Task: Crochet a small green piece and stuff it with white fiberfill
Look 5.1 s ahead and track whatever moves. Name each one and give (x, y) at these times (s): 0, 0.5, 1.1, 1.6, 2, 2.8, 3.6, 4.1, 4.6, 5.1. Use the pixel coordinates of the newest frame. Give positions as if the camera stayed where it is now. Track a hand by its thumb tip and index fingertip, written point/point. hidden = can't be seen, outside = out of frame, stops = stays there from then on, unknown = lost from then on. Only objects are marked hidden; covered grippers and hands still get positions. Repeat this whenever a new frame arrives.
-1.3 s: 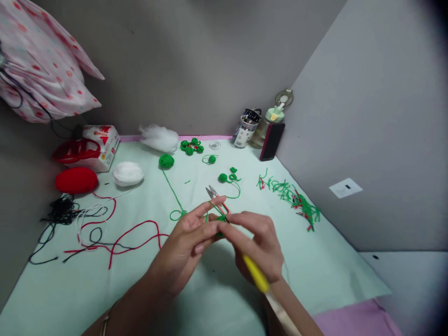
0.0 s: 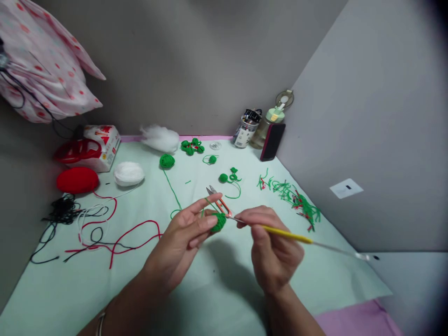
yellow-handled crochet hook: (283, 233) (241, 270) (266, 206) (273, 210) (270, 207) (276, 223) (268, 223) (265, 217) (259, 253) (267, 208)
left hand: (223, 216)/(223, 195) (225, 215)/(222, 194) (222, 216)/(225, 198) (221, 217)/(222, 200) (221, 219)/(222, 200) (219, 224)/(224, 199) (226, 220)/(223, 194) (225, 219)/(228, 199) (225, 216)/(227, 200) (223, 214)/(228, 198)
right hand: (248, 223)/(237, 219) (224, 232)/(211, 226) (249, 206)/(238, 211) (253, 209)/(240, 214) (253, 206)/(240, 212) (247, 219)/(233, 222) (241, 216)/(230, 218) (241, 212)/(232, 214) (230, 227)/(221, 222) (245, 208)/(237, 210)

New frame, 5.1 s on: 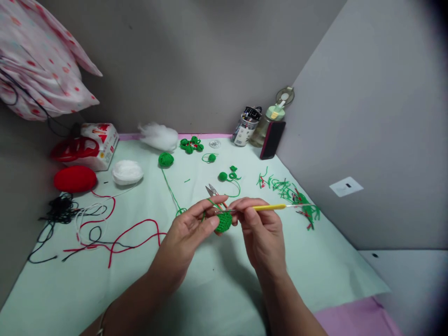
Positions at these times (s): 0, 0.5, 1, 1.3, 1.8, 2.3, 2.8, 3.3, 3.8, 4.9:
yellow-handled crochet hook: (267, 207) (272, 213) (275, 227) (263, 269) (234, 269) (278, 213) (264, 215) (259, 213) (269, 204) (266, 234)
small green crochet piece: (223, 221) (215, 221) (214, 221) (212, 221) (212, 220) (217, 225) (220, 226) (219, 224) (217, 221) (221, 223)
left hand: (222, 213)/(228, 197) (219, 220)/(222, 197) (217, 220)/(221, 196) (212, 219)/(221, 198) (220, 220)/(217, 193) (219, 216)/(222, 194) (225, 219)/(217, 187) (228, 226)/(223, 191) (224, 220)/(221, 195) (223, 215)/(223, 195)
right hand: (245, 206)/(236, 208) (247, 213)/(235, 216) (242, 223)/(231, 223) (228, 233)/(216, 234) (222, 229)/(207, 232) (252, 212)/(242, 216) (240, 216)/(229, 215) (239, 212)/(229, 217) (247, 205)/(237, 210) (241, 223)/(229, 219)

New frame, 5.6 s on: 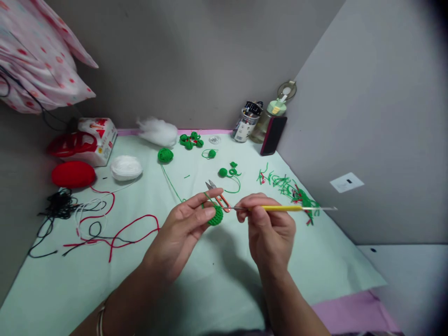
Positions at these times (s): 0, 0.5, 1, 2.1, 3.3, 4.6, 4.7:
yellow-handled crochet hook: (281, 209) (267, 195) (273, 210) (267, 213) (275, 204) (269, 208) (262, 210)
left hand: (220, 207)/(222, 191) (225, 215)/(223, 191) (222, 215)/(223, 191) (226, 214)/(223, 188) (222, 214)/(221, 191) (225, 212)/(227, 194) (226, 215)/(229, 193)
right hand: (250, 205)/(241, 206) (248, 198)/(237, 205) (246, 209)/(233, 212) (239, 211)/(229, 211) (250, 205)/(238, 211) (244, 207)/(232, 208) (239, 204)/(230, 205)

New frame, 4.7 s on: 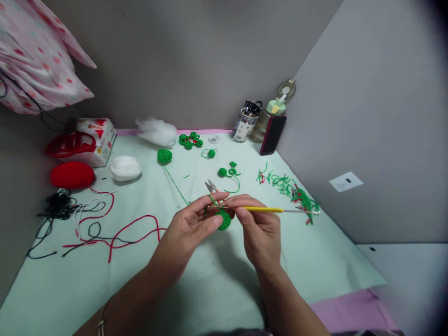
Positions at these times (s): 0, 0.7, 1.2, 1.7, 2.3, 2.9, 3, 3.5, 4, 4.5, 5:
yellow-handled crochet hook: (262, 210) (265, 233) (278, 206) (256, 248) (265, 195) (271, 218) (263, 234) (267, 236) (269, 207) (261, 213) (263, 197)
small green crochet piece: (223, 219) (213, 216) (217, 219) (218, 225) (221, 218) (213, 218) (211, 217) (220, 220) (216, 220) (218, 221) (217, 217)
left hand: (226, 215)/(228, 193) (220, 217)/(223, 194) (220, 212)/(222, 191) (223, 208)/(227, 194) (227, 219)/(225, 194) (217, 218)/(223, 195) (214, 216)/(222, 194) (225, 215)/(225, 190) (224, 216)/(221, 187) (229, 220)/(229, 193) (228, 223)/(226, 194)
right hand: (238, 204)/(230, 205) (236, 221)/(222, 220) (255, 207)/(241, 211) (229, 220)/(220, 215) (250, 196)/(241, 204) (240, 216)/(228, 220) (231, 225)/(218, 228) (237, 222)/(226, 217) (242, 209)/(233, 210) (236, 212)/(225, 213) (246, 197)/(236, 204)

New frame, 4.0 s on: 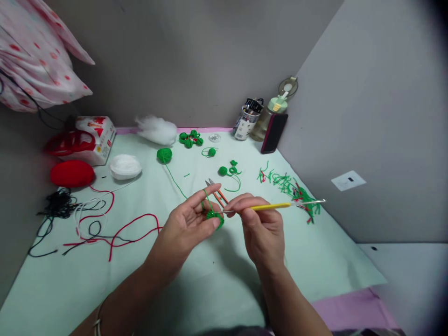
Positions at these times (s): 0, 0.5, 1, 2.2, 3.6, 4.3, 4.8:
yellow-handled crochet hook: (270, 206) (262, 212) (264, 196) (268, 209) (260, 256) (243, 258) (267, 197)
left hand: (224, 215)/(221, 186) (229, 220)/(229, 192) (228, 222)/(226, 193) (223, 212)/(222, 189) (224, 214)/(220, 188) (223, 211)/(225, 191) (227, 214)/(229, 193)
right hand: (243, 208)/(233, 210) (236, 211)/(225, 213) (247, 197)/(236, 203) (244, 206)/(233, 207) (227, 226)/(214, 221) (225, 222)/(214, 218) (245, 199)/(235, 202)

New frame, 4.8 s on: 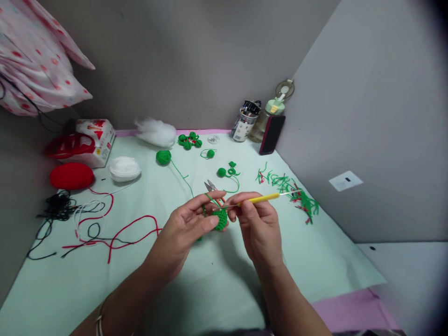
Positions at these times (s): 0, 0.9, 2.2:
yellow-handled crochet hook: (263, 198) (271, 205) (270, 242)
right hand: (242, 200)/(233, 203) (244, 208)/(234, 213) (238, 226)/(226, 220)

